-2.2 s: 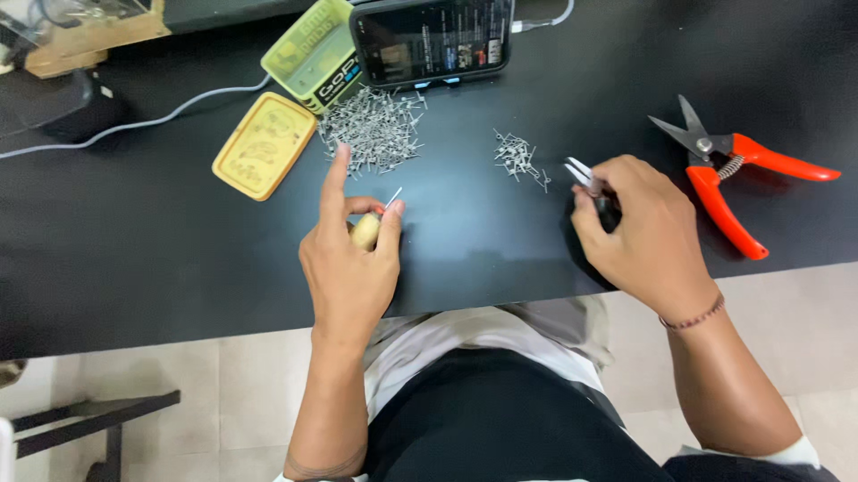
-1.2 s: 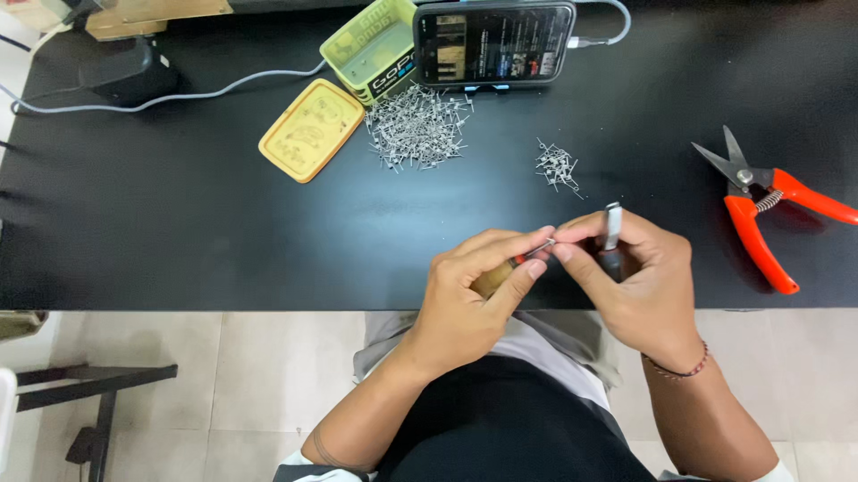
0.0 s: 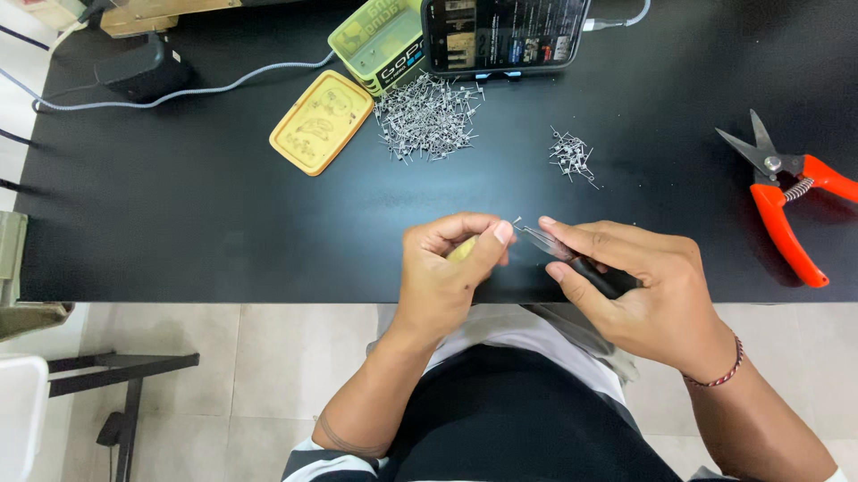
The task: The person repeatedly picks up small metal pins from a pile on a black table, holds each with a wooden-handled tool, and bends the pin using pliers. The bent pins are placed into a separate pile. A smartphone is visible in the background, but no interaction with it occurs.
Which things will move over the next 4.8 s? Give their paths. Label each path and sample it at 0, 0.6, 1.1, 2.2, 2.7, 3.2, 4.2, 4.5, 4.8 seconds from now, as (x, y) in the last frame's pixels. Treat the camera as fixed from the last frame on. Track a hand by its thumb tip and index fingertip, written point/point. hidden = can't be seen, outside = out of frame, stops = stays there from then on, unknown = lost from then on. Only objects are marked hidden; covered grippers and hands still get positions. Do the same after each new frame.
wooden-handled tool: (469, 248) (468, 245) (470, 243) (484, 226) (501, 234) (491, 246) (484, 257) (470, 286) (475, 333)
black-handled pliers: (574, 261) (602, 261) (588, 255) (584, 253) (588, 253) (587, 255) (594, 268) (637, 288) (639, 284)
small metal pin: (516, 224) (514, 217) (510, 212) (522, 206) (529, 208) (531, 216) (535, 233) (511, 281) (505, 364)
left hand: (505, 230)/(512, 240) (504, 224)/(493, 203) (510, 236)/(512, 206) (504, 210)/(511, 195) (515, 221)/(515, 201) (524, 234)/(515, 209) (523, 237)/(531, 227) (503, 278)/(500, 260) (506, 368)/(510, 305)
right hand: (550, 264)/(547, 227) (568, 262)/(565, 221) (556, 253)/(553, 219) (560, 257)/(554, 221) (568, 259)/(562, 229) (567, 261)/(557, 232) (573, 271)/(562, 238) (601, 290)/(595, 251) (609, 286)/(606, 248)

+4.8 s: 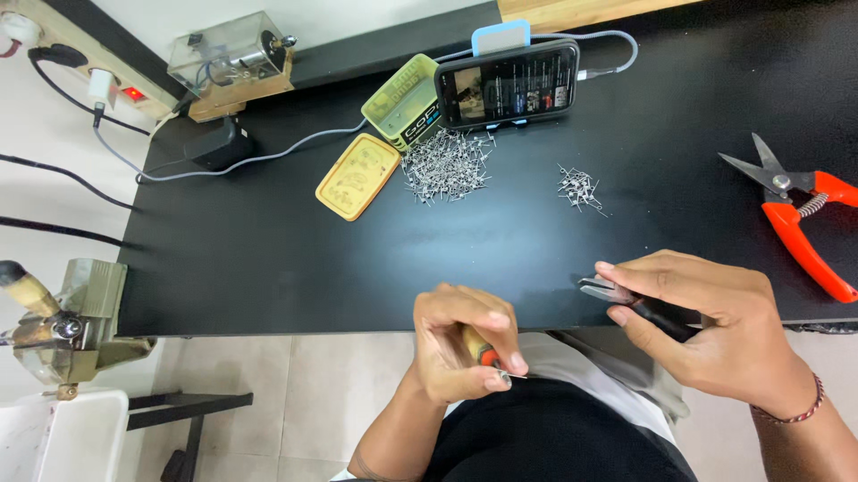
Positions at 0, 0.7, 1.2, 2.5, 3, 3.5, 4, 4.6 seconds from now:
wooden-handled tool: (479, 348) (447, 255) (502, 304) (475, 283) (470, 277) (464, 276) (474, 277) (477, 261)
black-handled pliers: (637, 304) (635, 223) (644, 252) (574, 283) (578, 285) (573, 280) stops
small metal pin: hidden hidden (579, 250) (519, 253) (512, 253) (502, 240) (512, 245) (511, 235)
left hand: (509, 380)/(506, 322) (466, 244)/(439, 197) (538, 282)/(551, 253) (505, 261)/(516, 248) (500, 258)/(502, 263) (491, 255)/(502, 239) (506, 263)/(510, 247) (501, 245)/(496, 228)
right hand: (611, 307)/(602, 272) (614, 224)/(623, 218) (587, 252)/(589, 251) (551, 289)/(543, 254) (555, 292)/(547, 257) (549, 282)/(541, 249) (544, 282)/(539, 250) (553, 283)/(546, 249)

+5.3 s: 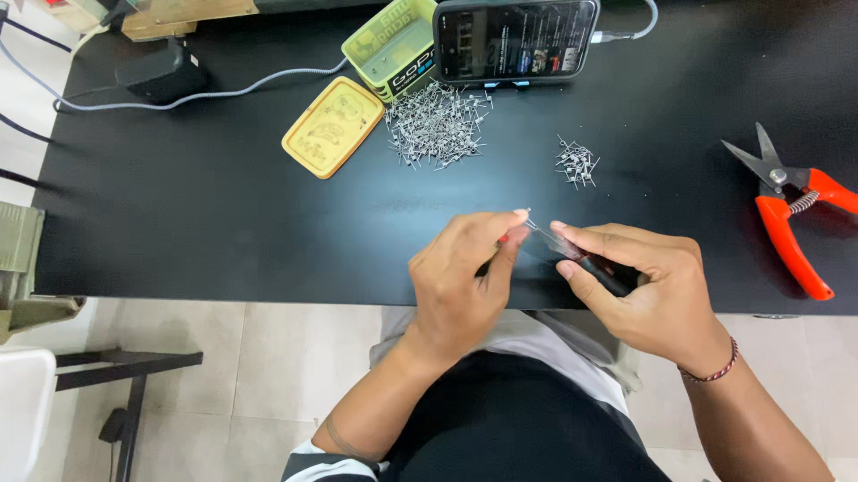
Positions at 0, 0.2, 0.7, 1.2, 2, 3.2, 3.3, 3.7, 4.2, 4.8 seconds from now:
wooden-handled tool: (500, 241) (474, 251) (475, 250) (480, 248) (430, 223) (447, 237) (459, 252) (502, 262) (462, 248) (455, 252)
black-handled pliers: (586, 261) (583, 262) (584, 265) (590, 262) (646, 196) (633, 184) (643, 183) (636, 228) (588, 257) (569, 263)
small metal pin: hidden hidden hidden hidden hidden hidden hidden (567, 230) (511, 220) (505, 225)
left hand: (521, 231)/(518, 213) (512, 238)/(517, 218) (512, 243)/(520, 228) (520, 225)/(527, 222) (453, 207)/(427, 155) (481, 230)/(484, 200) (493, 238)/(505, 206) (552, 261)/(558, 238) (500, 233)/(512, 218) (490, 234)/(505, 222)
right hand: (561, 263)/(556, 231) (559, 266)/(557, 234) (559, 267)/(555, 236) (565, 267)/(561, 238) (625, 195)/(637, 195) (615, 188)/(627, 181) (620, 186)/(623, 184) (575, 235)/(580, 235) (566, 272)/(570, 231) (541, 263)/(532, 227)

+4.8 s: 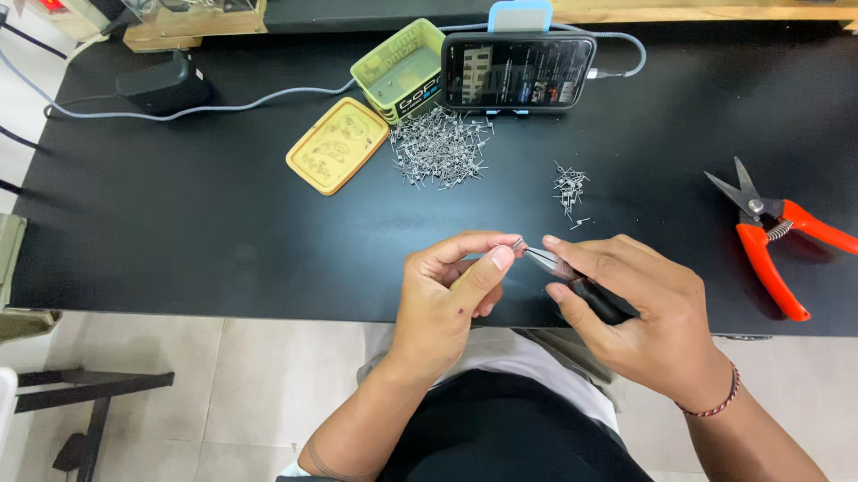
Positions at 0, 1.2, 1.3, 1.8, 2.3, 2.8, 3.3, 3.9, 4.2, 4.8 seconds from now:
wooden-handled tool: (469, 270) (450, 275) (460, 272) (465, 273) (483, 257) (472, 268) (473, 270) (479, 271) (478, 277) (474, 283)
black-handled pliers: (581, 283) (578, 281) (575, 281) (571, 279) (573, 275) (578, 275) (581, 277) (599, 288) (607, 289) (590, 288)
small metal pin: (519, 245) (498, 227) (497, 231) (511, 240) (516, 231) (520, 238) (523, 242) (530, 250) stops
left hand: (505, 253)/(517, 242) (488, 248)/(502, 233) (498, 258)/(502, 234) (509, 258)/(510, 237) (507, 238)/(502, 219) (515, 258)/(519, 235) (508, 255)/(519, 243) (519, 254)/(524, 243) (515, 263)/(517, 242) (513, 261)/(526, 266)
right hand: (553, 282)/(546, 248) (549, 282)/(546, 245) (547, 280)/(543, 245) (546, 282)/(542, 246) (552, 283)/(547, 248) (555, 282)/(553, 252) (558, 280)/(553, 251) (572, 293)/(565, 255) (577, 291)/(575, 253) (563, 288)/(563, 255)

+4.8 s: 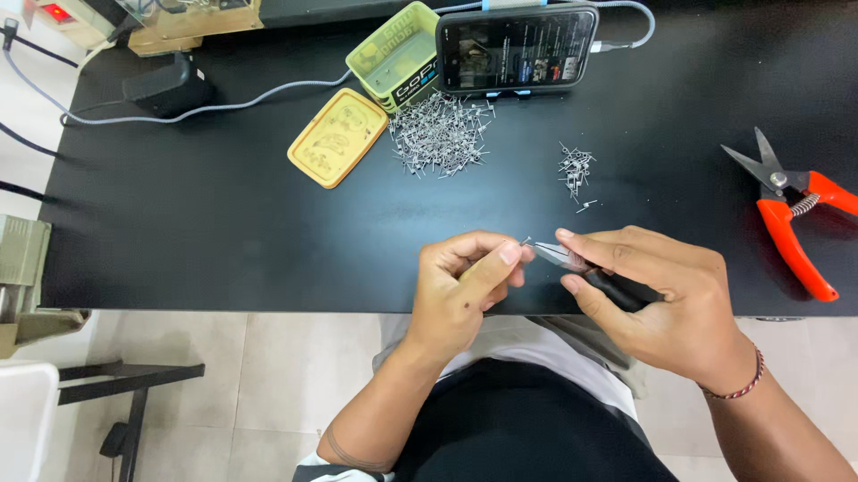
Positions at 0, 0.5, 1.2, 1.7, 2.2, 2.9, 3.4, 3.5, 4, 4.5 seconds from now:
wooden-handled tool: (473, 272) (472, 316) (413, 224) (422, 233) (472, 263) (479, 256) (468, 267) (469, 267) (469, 258) (457, 262)
black-handled pliers: (593, 273) (632, 344) (643, 259) (645, 220) (628, 228) (598, 258) (584, 270) stops
small metal pin: (528, 242) (509, 331) hidden hidden hidden hidden hidden hidden hidden hidden
small metal pin: (586, 205) (586, 205) (586, 205) (586, 205) (587, 223) (527, 230) (522, 236) (521, 237) (522, 231) (501, 224)
left hand: (512, 248)/(527, 252) (506, 315)/(517, 314) (437, 204)/(398, 146) (444, 222)/(438, 198) (502, 250)/(509, 220) (519, 241)/(528, 226) (507, 246)/(518, 231) (507, 246)/(519, 228) (509, 238)/(508, 239) (491, 241)/(502, 220)
right hand: (565, 274)/(563, 240) (589, 338)/(586, 295) (621, 257)/(624, 243) (632, 223)/(626, 221) (597, 226)/(603, 229) (570, 271)/(579, 243) (553, 271)/(547, 237) (554, 271)/(547, 237) (557, 275)/(550, 236) (549, 268)/(546, 233)

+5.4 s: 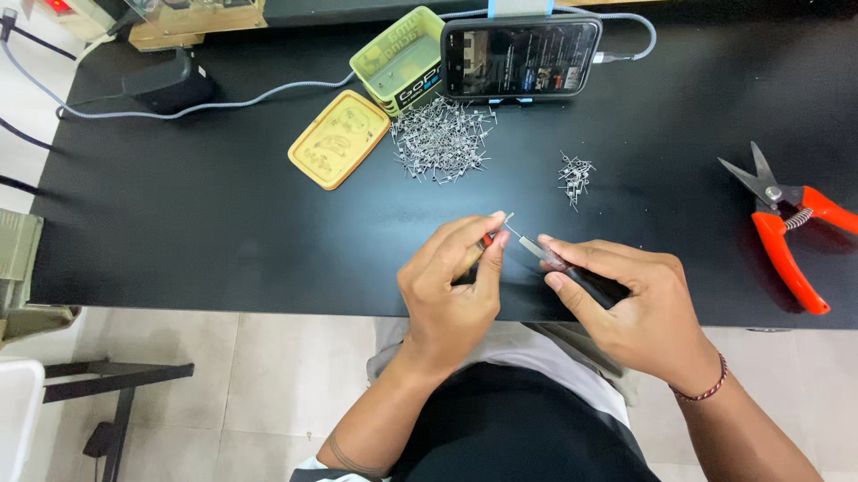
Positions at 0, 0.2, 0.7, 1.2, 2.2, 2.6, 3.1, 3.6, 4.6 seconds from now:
wooden-handled tool: (476, 250) (481, 249) (469, 261) (471, 261) (474, 266) (459, 262) (439, 238) (457, 252) (463, 265)
black-handled pliers: (571, 272) (575, 273) (578, 271) (579, 269) (581, 273) (606, 272) (620, 226) (606, 234) (577, 271)
small metal pin: (511, 228) (509, 223) (515, 232) (516, 232) (524, 239) (512, 237) hidden hidden hidden
left hand: (500, 236)/(499, 221) (498, 233)/(499, 221) (509, 248)/(508, 226) (516, 252)/(504, 224) (516, 239)/(516, 229) (504, 242)/(504, 230) (461, 224)/(430, 161) (491, 246)/(478, 199) (502, 244)/(496, 223)
right hand: (549, 278)/(542, 241) (550, 279)/(543, 243) (554, 275)/(549, 248) (553, 275)/(548, 247) (559, 274)/(548, 250) (578, 274)/(573, 245) (608, 222)/(599, 215) (586, 235)/(587, 230) (557, 273)/(547, 249)

